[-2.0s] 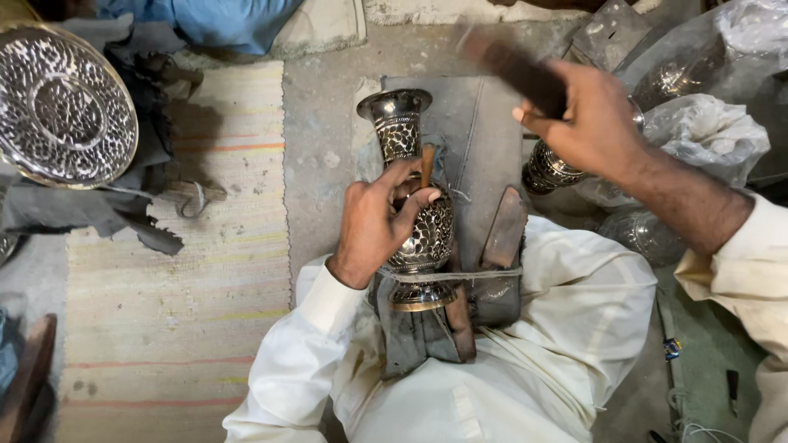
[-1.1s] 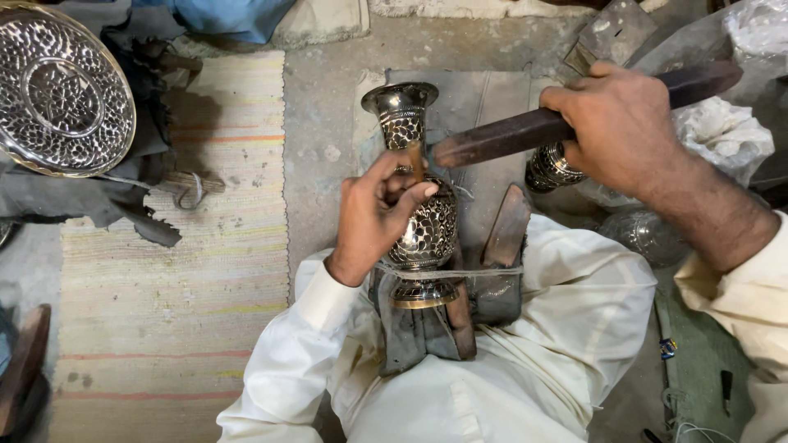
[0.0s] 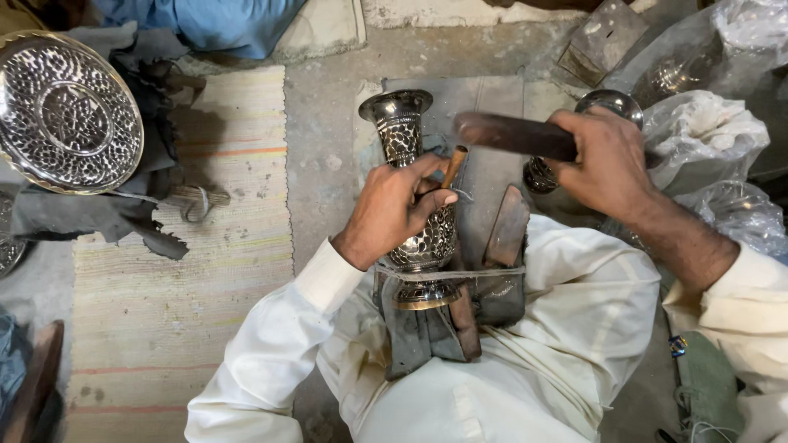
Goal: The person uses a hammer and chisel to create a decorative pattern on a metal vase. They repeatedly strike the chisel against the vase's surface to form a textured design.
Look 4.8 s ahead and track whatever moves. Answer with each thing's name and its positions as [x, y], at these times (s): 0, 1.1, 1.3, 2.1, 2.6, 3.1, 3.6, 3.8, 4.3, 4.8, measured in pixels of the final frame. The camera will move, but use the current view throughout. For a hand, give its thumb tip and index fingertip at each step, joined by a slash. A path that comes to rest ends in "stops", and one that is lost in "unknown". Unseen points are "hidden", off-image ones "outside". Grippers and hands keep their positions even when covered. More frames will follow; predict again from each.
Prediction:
dark wooden hammer stick: [554, 141] [572, 138] [566, 151] [558, 174] [569, 156] [551, 175] [582, 141] [578, 153] [555, 207] [555, 210]
small chisel with orange-brown handle: [449, 176] [450, 173] [448, 177] [462, 187] [462, 186] [463, 186] [463, 186] [462, 187] [456, 185] [469, 199]
left hand: [456, 196]/[446, 163] [455, 197]/[447, 165] [451, 197]/[444, 166] [461, 211]/[463, 177] [460, 208]/[462, 178] [459, 207]/[465, 175] [458, 207]/[464, 177] [458, 208]/[463, 178] [456, 211]/[458, 176] [464, 222]/[470, 191]
right hand: [548, 154]/[557, 135] [562, 147]/[570, 130] [568, 166]/[565, 141] [547, 188]/[561, 165] [544, 187]/[560, 170] [541, 189]/[554, 171] [546, 191]/[558, 164] [557, 175]/[571, 156] [531, 234]/[535, 216] [542, 219]/[554, 204]

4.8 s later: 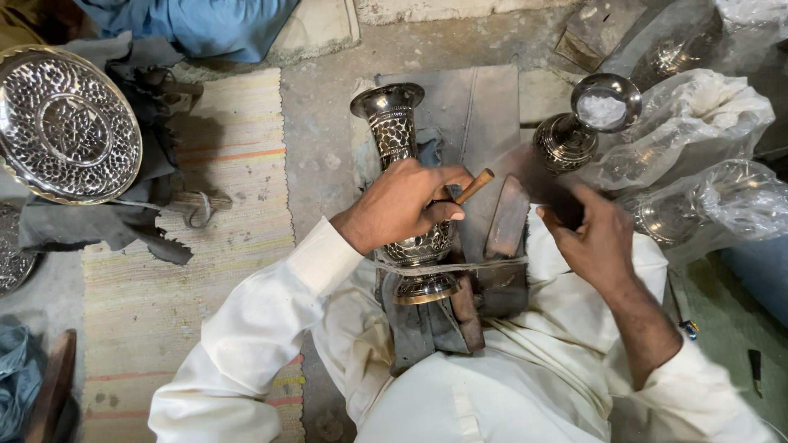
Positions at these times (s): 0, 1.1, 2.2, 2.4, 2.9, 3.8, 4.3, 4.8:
dark wooden hammer stick: [557, 199] [581, 161] [531, 269] [524, 266] [576, 224] [565, 215] [604, 199] [560, 215]
small chisel with orange-brown handle: [468, 192] [469, 191] [417, 190] [457, 201] [475, 207] stops
left hand: [464, 216]/[468, 184] [465, 211]/[470, 182] [422, 219]/[423, 181] [453, 229]/[460, 187] [466, 230]/[476, 196] [469, 228]/[478, 196] [471, 228]/[479, 198] [471, 228]/[484, 197]
right hand: [544, 209]/[555, 193] [544, 193]/[555, 174] [509, 271]/[507, 260] [501, 270]/[500, 256] [538, 246]/[549, 218] [559, 229]/[573, 210] stops

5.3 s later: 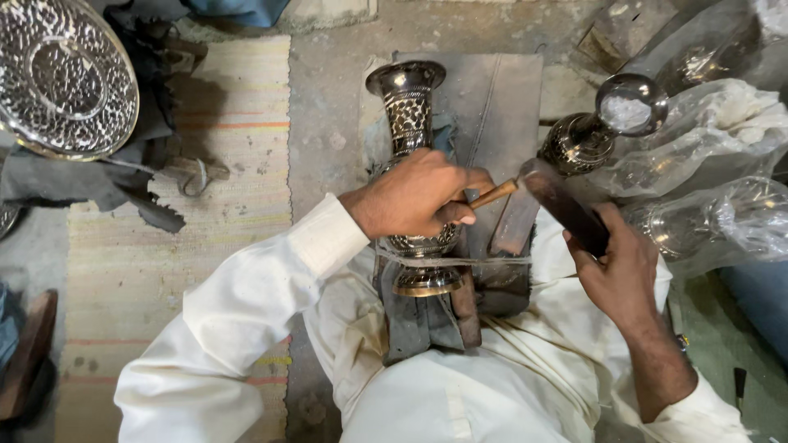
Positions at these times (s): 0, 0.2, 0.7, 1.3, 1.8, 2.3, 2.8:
dark wooden hammer stick: [574, 217] [568, 218] [553, 239] [550, 259] [589, 265] [554, 250] [568, 257]
small chisel with orange-brown handle: [486, 198] [485, 204] [480, 196] [487, 223] stops
left hand: [474, 223]/[488, 191] [470, 227]/[484, 198] [471, 217]/[482, 188] [468, 241]/[488, 215] stops
right hand: [571, 229]/[589, 210] [571, 235]/[591, 212] [564, 263]/[574, 237] [527, 281]/[548, 258] [544, 281]/[572, 254] [545, 274]/[571, 252] [551, 268]/[579, 248]

